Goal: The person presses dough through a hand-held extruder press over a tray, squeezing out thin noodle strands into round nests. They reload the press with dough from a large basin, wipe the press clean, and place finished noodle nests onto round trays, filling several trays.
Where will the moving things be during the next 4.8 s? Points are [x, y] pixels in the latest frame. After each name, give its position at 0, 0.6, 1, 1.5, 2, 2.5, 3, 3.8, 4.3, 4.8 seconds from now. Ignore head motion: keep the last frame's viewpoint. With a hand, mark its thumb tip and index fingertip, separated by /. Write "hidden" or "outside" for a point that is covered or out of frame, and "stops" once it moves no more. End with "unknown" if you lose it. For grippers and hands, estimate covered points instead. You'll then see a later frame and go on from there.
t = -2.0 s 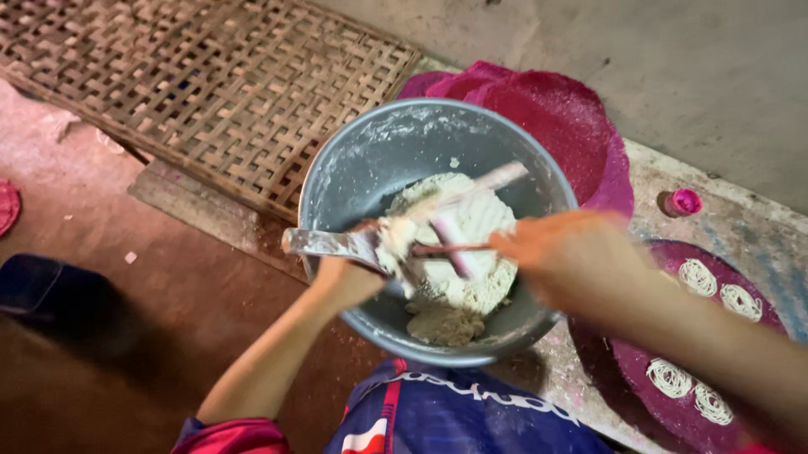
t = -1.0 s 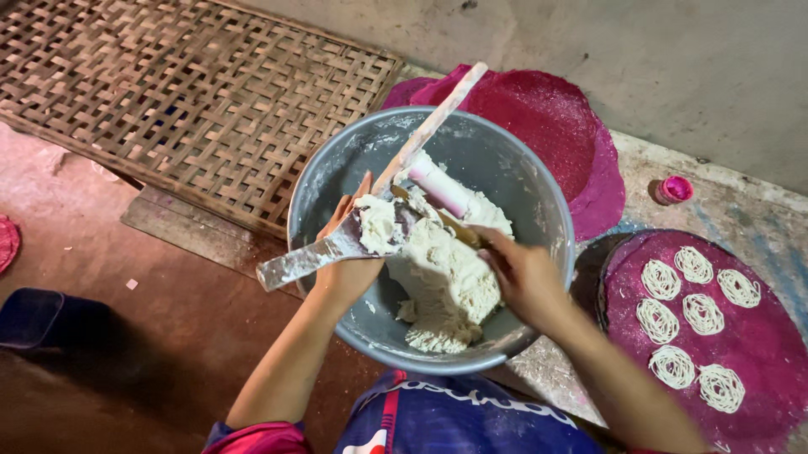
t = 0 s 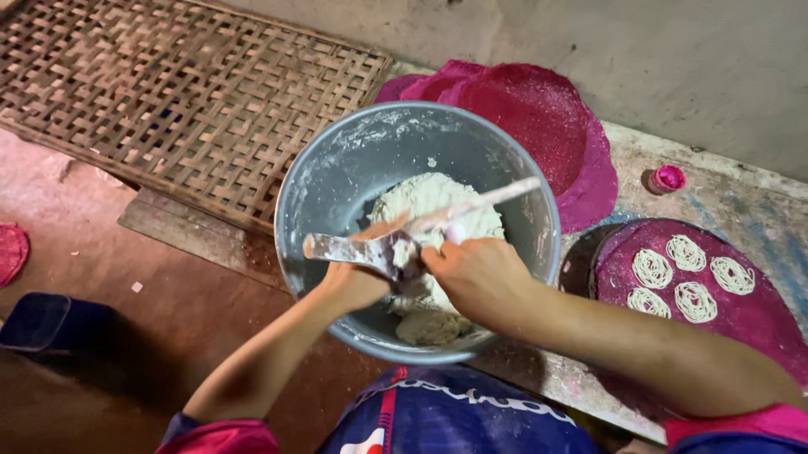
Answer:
wooden hand-held noodle press: [396, 247] [377, 245] [340, 205] [547, 274] [760, 381] [750, 330] outside outside [790, 344] [787, 335]
flat wooden scraper stick: [421, 241] [415, 256] [378, 241] [405, 271] [429, 297] stops
round magenta mesh with noodle nests: [697, 309] [697, 309] [697, 309] [697, 309] [697, 309] [697, 309] [628, 309] [680, 310] stops
round woven bamboo tray: [692, 315] [692, 315] [692, 315] [692, 315] [692, 315] [692, 315] [633, 306] [683, 308] stops
left hand: [416, 270]/[407, 208] [377, 256]/[375, 210] [346, 220]/[312, 171] [500, 326]/[506, 284] [727, 397]/[745, 369] [657, 337]/[668, 279] [558, 253]/[571, 231] [735, 276]/[760, 259] [694, 245]/[718, 248] [711, 234]/[737, 238]
right hand: [447, 268]/[443, 259] [458, 272]/[450, 262] [418, 269]/[404, 242] [658, 256]/[574, 189] outside outside/[756, 375] outside outside/[803, 436] outside/[803, 431] outside/[807, 423]

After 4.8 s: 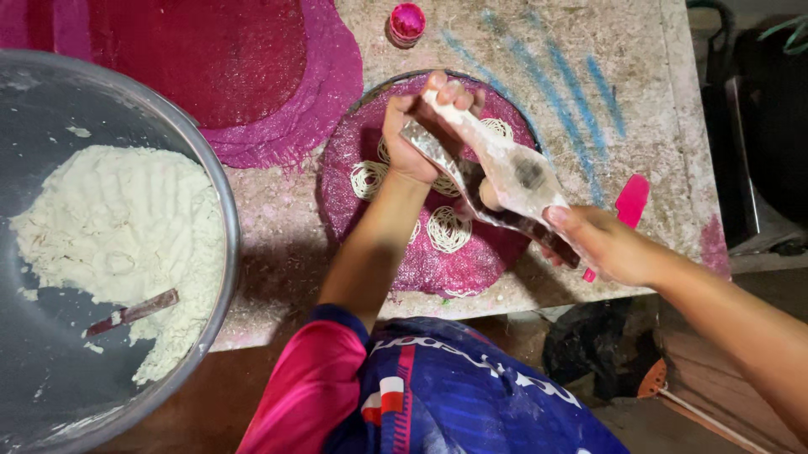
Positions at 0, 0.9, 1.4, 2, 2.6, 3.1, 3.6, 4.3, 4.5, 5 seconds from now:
wooden hand-held noodle press: [502, 183] [543, 250] [562, 228] [566, 204] [598, 199] [585, 215] stops
left hand: [408, 96]/[431, 92] [433, 146]/[497, 132] [462, 118]/[482, 138] [470, 99]/[499, 114] [430, 208]/[439, 184] [322, 225]/[321, 203] [321, 177]/[314, 161] [333, 151]/[332, 138] [339, 141]/[333, 126] [340, 130]/[338, 126]
right hand: [557, 213]/[545, 249] [604, 269]/[554, 302] [597, 256]/[583, 297] [601, 240]/[595, 275] [621, 247]/[594, 251] [574, 245]/[620, 240] [536, 216]/[528, 202] [521, 219]/[523, 202] [516, 222]/[516, 204] [516, 224]/[516, 207]

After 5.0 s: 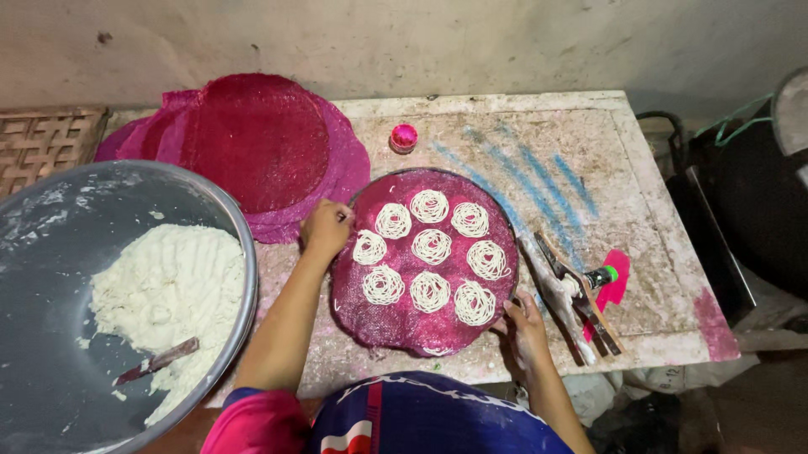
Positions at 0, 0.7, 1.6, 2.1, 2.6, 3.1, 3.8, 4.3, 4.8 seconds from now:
wooden hand-held noodle press: [568, 293] [568, 293] [568, 293] [568, 293] [567, 284] [578, 289] [444, 296] [424, 276] [422, 263]
round magenta mesh with noodle nests: [427, 261] [504, 186] [572, 150] stops
round woven bamboo tray: [428, 257] [527, 213] [630, 272] [459, 258] [425, 262] stops
round dark red mesh sheet: [256, 141] [256, 141] [256, 141] [256, 141] [260, 138] [409, 240] [412, 248] stops
left hand: [351, 219]/[350, 216] [310, 182]/[340, 186] [336, 228]/[332, 222] [317, 208]/[297, 173] [291, 159]/[291, 157] [466, 287]/[467, 283] [340, 217]/[382, 222] [333, 223]/[353, 237] [328, 211]/[352, 225]
right hand: [506, 298]/[506, 283] [568, 276]/[577, 256] [702, 321]/[686, 327] [535, 321]/[536, 306] [555, 304]/[589, 285] [568, 328]/[601, 319] [494, 311]/[477, 347] [460, 293]/[487, 321] [464, 279]/[489, 303]

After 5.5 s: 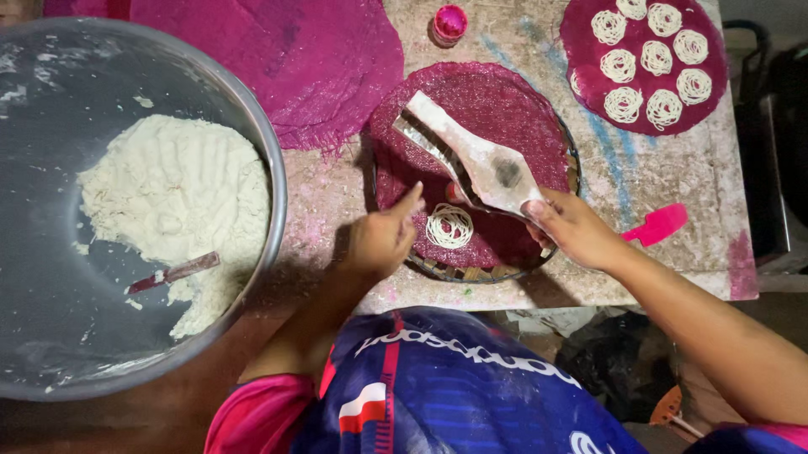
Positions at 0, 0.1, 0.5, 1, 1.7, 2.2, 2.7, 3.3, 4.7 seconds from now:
wooden hand-held noodle press: [492, 173] [477, 178] [419, 155] [425, 151] [443, 120] [375, 385] outside outside outside
flat wooden scraper stick: [173, 274] [173, 274] [173, 274] [173, 274] [173, 274] [173, 274] [173, 274] [173, 274] [229, 238]
left hand: [415, 216]/[414, 180] [382, 166]/[402, 148] [317, 96]/[351, 118] [328, 99]/[353, 115] [378, 117]/[398, 123] [410, 257]/[429, 200] [150, 311]/[172, 282] [123, 254]/[124, 233] [16, 262]/outside
right hand: [530, 201]/[524, 218] [524, 201]/[525, 241] [471, 174]/[477, 176] [473, 167]/[499, 200] [482, 143]/[490, 153] [459, 267]/[468, 197] [300, 321]/[289, 286] [84, 227]/[9, 186] [235, 248]/[231, 237]

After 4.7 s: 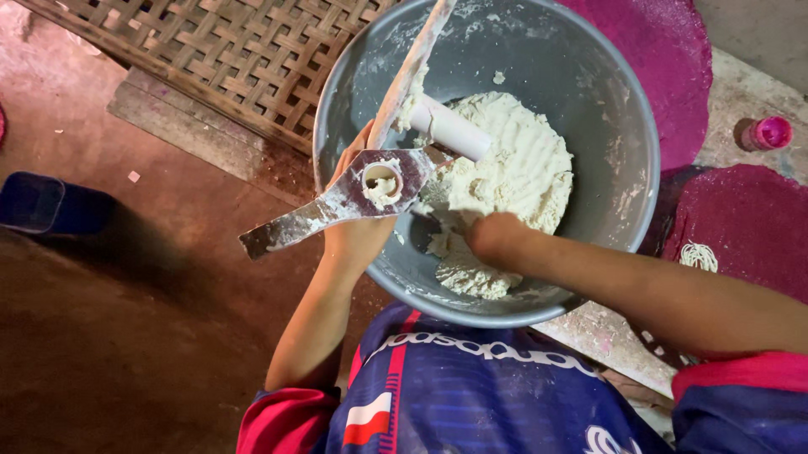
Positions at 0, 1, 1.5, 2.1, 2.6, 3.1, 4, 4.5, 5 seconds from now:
wooden hand-held noodle press: [383, 170] [393, 163] [462, 186] [422, 124] [428, 134] [426, 170] [421, 138] [380, 67] [596, 181]
flat wooden scraper stick: [462, 221] [497, 266] [514, 202] [493, 210] [561, 211] [520, 213] [530, 192] [456, 193] [474, 207]
left hand: [410, 180]/[376, 123] [407, 175]/[391, 115] [480, 214]/[482, 163] [431, 151]/[405, 58] [442, 138]/[407, 57] [446, 203]/[444, 135] [441, 152]/[439, 78] [397, 94]/[374, 37] [576, 230]/[581, 193]
right hand: [474, 235]/[468, 221] [517, 273]/[493, 266] [557, 222]/[549, 207] [511, 230]/[507, 190] [557, 219]/[535, 191] [612, 251]/[587, 220] [589, 230]/[563, 201] [506, 230]/[492, 201] outside/[807, 204]

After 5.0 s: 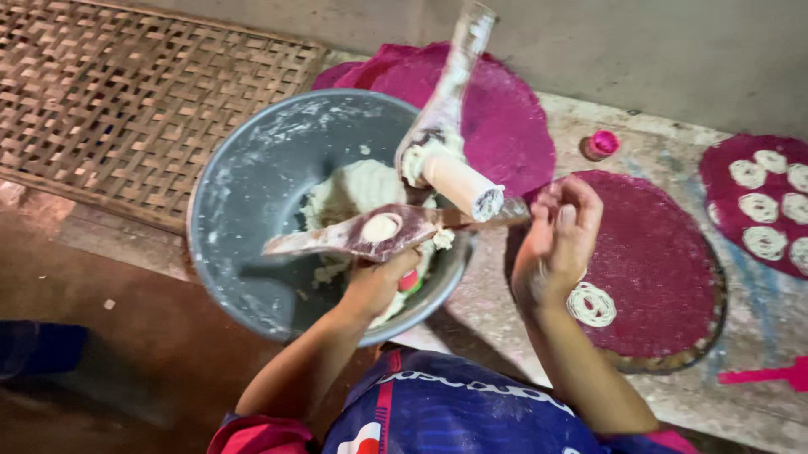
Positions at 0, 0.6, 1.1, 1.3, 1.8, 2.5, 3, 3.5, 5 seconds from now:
wooden hand-held noodle press: [410, 208] [553, 230] [727, 285] [679, 307] [669, 278] [697, 272] [654, 284] [619, 254] [616, 256]
flat wooden scraper stick: [349, 254] [371, 263] stops
round woven bamboo tray: [625, 274] [625, 274] [625, 274] [625, 274] [625, 274] [605, 284] [627, 271] stops
round dark red mesh sheet: [625, 264] [625, 264] [625, 264] [625, 264] [625, 264] [603, 277] [619, 267] stops
left hand: [420, 251]/[421, 221] [563, 241]/[543, 190] [648, 325]/[657, 286] [645, 341]/[637, 306] [646, 310]/[649, 280] [533, 278]/[503, 241] [582, 210]/[606, 184] [527, 179]/[542, 178] [515, 173]/[566, 161]
right hand: [563, 210]/[557, 188] [598, 283]/[578, 247] outside/[767, 221] [766, 341]/[790, 289] [762, 368]/[660, 315] [723, 351]/[672, 305] [713, 316]/[668, 338] [671, 272]/[648, 322] [670, 273]/[637, 301]

